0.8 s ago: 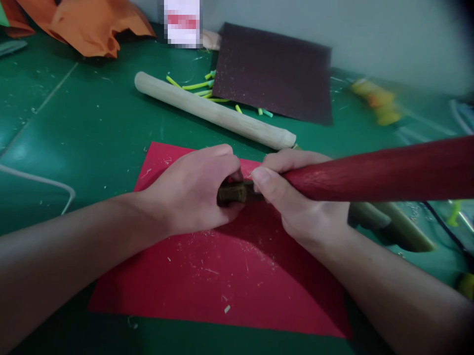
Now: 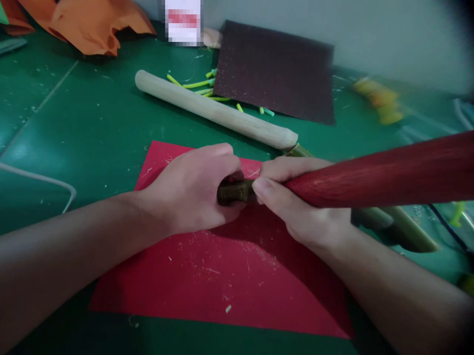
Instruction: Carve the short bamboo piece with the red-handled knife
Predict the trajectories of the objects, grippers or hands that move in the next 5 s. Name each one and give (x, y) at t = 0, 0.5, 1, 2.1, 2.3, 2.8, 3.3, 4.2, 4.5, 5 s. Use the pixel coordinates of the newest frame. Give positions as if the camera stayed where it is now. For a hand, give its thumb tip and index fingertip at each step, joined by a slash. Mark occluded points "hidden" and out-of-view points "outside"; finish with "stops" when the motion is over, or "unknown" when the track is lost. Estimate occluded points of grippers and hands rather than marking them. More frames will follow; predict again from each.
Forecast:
red-handled carving knife: (361, 180) (359, 191) (366, 171) (362, 182) (352, 180) (352, 165) (353, 179) (356, 178) (355, 172) (355, 163)
right hand: (249, 179)/(268, 205) (245, 190)/(263, 213) (251, 169)/(269, 197) (247, 176)/(263, 198) (246, 179)/(264, 205) (245, 175)/(273, 203) (246, 185)/(267, 210) (243, 176)/(259, 199) (246, 168)/(260, 193) (253, 159)/(261, 182)

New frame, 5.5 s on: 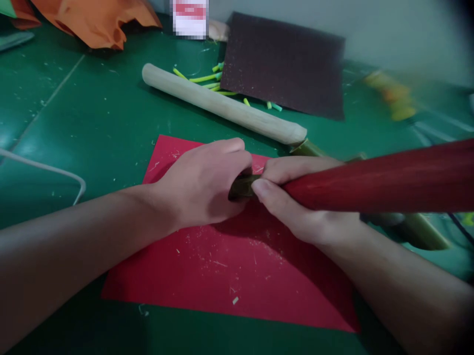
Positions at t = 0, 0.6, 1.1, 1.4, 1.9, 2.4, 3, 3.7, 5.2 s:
left hand: (242, 188)/(232, 185) (241, 190)/(230, 186) (238, 193)/(230, 189) (238, 192)/(228, 188) (242, 191)/(236, 189) (240, 190)/(232, 184) (240, 194)/(231, 188) (238, 196)/(232, 190) (235, 196)/(229, 191)

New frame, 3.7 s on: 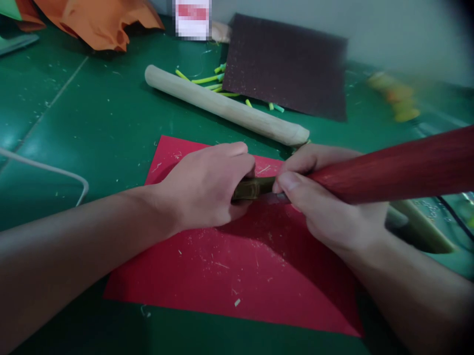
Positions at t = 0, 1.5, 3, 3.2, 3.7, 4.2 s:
red-handled carving knife: (372, 177) (370, 178) (395, 177) (391, 172) (397, 174) (398, 176)
right hand: (276, 175)/(288, 196) (273, 171)/(280, 193) (274, 170)/(285, 192) (284, 158)/(285, 181) (277, 167)/(289, 188) (274, 173)/(287, 195)

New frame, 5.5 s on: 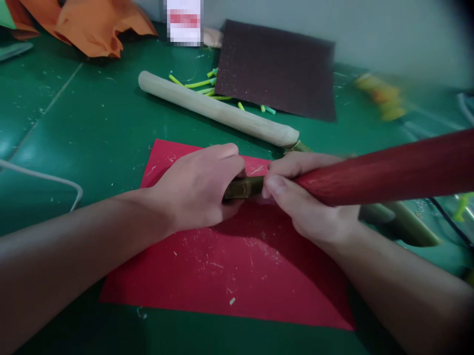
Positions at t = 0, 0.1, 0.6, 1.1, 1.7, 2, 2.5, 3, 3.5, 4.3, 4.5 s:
red-handled carving knife: (366, 179) (367, 179) (369, 174) (370, 166) (366, 180) (369, 175) (368, 181) (366, 169) (366, 168) (372, 162) (373, 164)
left hand: (236, 194)/(227, 190) (237, 194)/(227, 189) (236, 194)/(227, 189) (236, 193)/(228, 189) (235, 193)/(227, 189) (234, 194)/(227, 188) (236, 193)/(228, 188) (238, 196)/(233, 188) (240, 197)/(237, 189) stops
right hand: (261, 175)/(272, 199) (260, 175)/(272, 197) (265, 169)/(273, 189) (270, 163)/(276, 186) (257, 176)/(269, 199) (264, 168)/(271, 190) (255, 179)/(272, 202) (264, 161)/(270, 182) (254, 172)/(265, 187) (267, 162)/(273, 184) (264, 163)/(273, 186)

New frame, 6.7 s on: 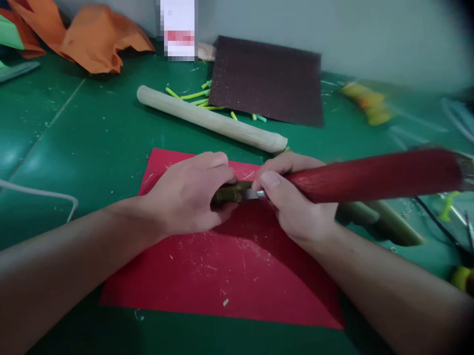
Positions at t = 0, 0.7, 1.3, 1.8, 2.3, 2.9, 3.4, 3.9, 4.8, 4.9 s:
red-handled carving knife: (350, 180) (364, 177) (362, 173) (343, 179) (337, 165) (338, 168) (343, 170) (349, 152) (349, 168) (350, 170)
short dark green bamboo piece: (235, 192) (239, 189) (240, 187) (239, 188) (237, 186) stops
left hand: (230, 200)/(222, 195) (237, 199)/(231, 192) (237, 197)/(243, 182) (234, 196)/(236, 188) (231, 194)/(230, 189) (230, 192)/(232, 183) (230, 192)/(234, 181) (229, 190)/(232, 181) (232, 191)/(236, 182) (232, 191)/(236, 182)
right hand: (253, 171)/(258, 193) (272, 172)/(281, 192) (277, 170)/(282, 189) (270, 176)/(278, 200) (258, 169)/(272, 190) (256, 169)/(262, 185) (260, 173)/(268, 189) (265, 155)/(269, 169) (260, 168)/(267, 185) (263, 164)/(267, 180)

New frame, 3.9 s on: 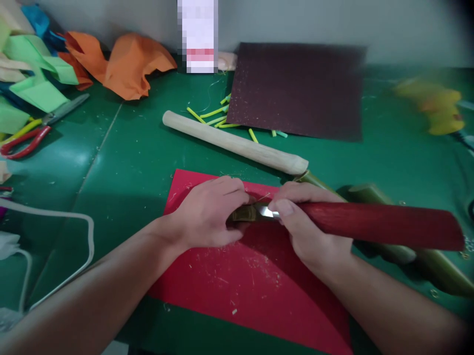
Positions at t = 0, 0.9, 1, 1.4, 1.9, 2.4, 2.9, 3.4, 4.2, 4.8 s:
red-handled carving knife: (355, 221) (353, 237) (353, 240) (353, 237) (353, 239) (360, 240) (360, 244) (354, 246) (354, 256) (350, 255)
left hand: (240, 220)/(244, 210) (243, 221)/(248, 210) (243, 221)/(247, 210) (243, 221)/(246, 213) (243, 221)/(245, 215) (241, 224)/(243, 217) (242, 225)/(244, 218) (242, 225)/(242, 219) (242, 230)/(243, 221) (239, 232)/(240, 225)
right hand: (272, 203)/(275, 216) (267, 214)/(272, 231) (270, 211)/(273, 227) (270, 214)/(273, 229) (270, 214)/(273, 231) (272, 211)/(274, 228) (272, 212)/(273, 228) (270, 216)/(275, 238) (268, 220)/(276, 244) (270, 221)/(273, 244)

